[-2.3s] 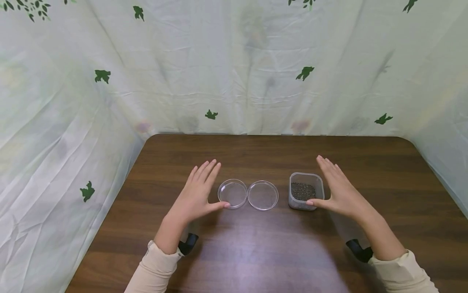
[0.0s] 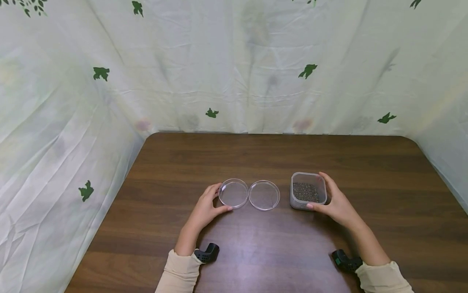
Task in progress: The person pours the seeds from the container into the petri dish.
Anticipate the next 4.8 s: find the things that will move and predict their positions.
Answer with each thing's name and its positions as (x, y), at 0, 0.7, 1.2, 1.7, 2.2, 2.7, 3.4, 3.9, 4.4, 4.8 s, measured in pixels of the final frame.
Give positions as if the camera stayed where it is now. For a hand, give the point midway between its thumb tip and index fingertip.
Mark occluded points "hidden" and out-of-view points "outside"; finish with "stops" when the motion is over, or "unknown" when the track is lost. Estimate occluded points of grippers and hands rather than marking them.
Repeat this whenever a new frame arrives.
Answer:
clear plastic seed container: (308, 190) (308, 190) (305, 183) (297, 176) (282, 170) (267, 167) (257, 169) (253, 171) (250, 172) (249, 173)
right hand: (307, 188) (307, 186) (305, 180) (295, 173) (280, 168) (264, 166) (253, 168) (248, 171) (244, 173) (242, 174)

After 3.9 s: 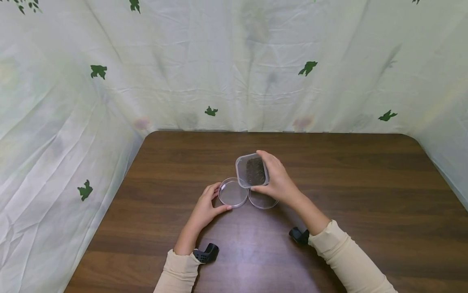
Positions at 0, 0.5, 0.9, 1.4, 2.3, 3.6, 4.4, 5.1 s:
right hand: (247, 170) (244, 172) (242, 173) (239, 174) stops

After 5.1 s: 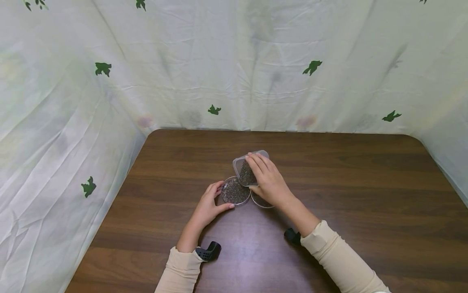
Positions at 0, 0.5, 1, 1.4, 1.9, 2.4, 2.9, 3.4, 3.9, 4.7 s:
clear plastic seed container: (249, 168) (250, 169) (253, 168) (258, 166) (265, 164) (275, 164) (289, 167) (301, 170) (311, 174) (315, 178)
right hand: (241, 173) (245, 170) (249, 167) (254, 165) (263, 163) (274, 162) (288, 164) (301, 168) (312, 172) (315, 175)

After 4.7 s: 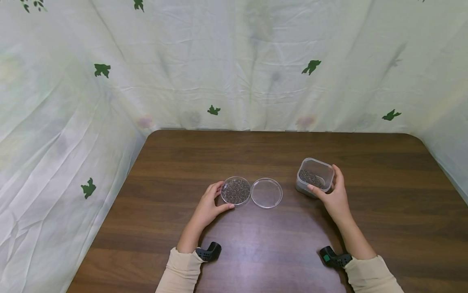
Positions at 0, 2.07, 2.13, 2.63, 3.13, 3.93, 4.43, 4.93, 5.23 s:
right hand: (315, 175) (288, 181) (285, 182) (270, 188) (266, 191) stops

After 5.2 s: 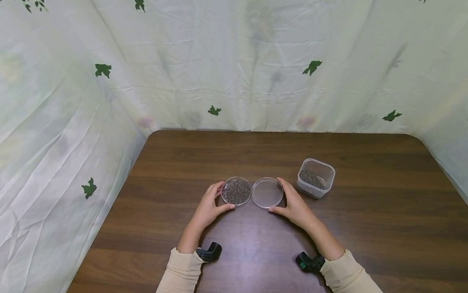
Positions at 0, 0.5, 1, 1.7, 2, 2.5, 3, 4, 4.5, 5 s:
clear petri dish lid: (268, 193) (267, 192) (265, 191) (262, 190) (260, 189) (258, 188) (257, 188) (251, 186) (250, 186) (246, 185)

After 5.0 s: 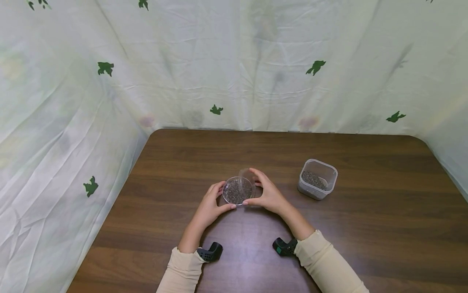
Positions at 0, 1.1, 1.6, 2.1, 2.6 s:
clear petri dish lid: (248, 186) (241, 188) (239, 189) (237, 189) hidden

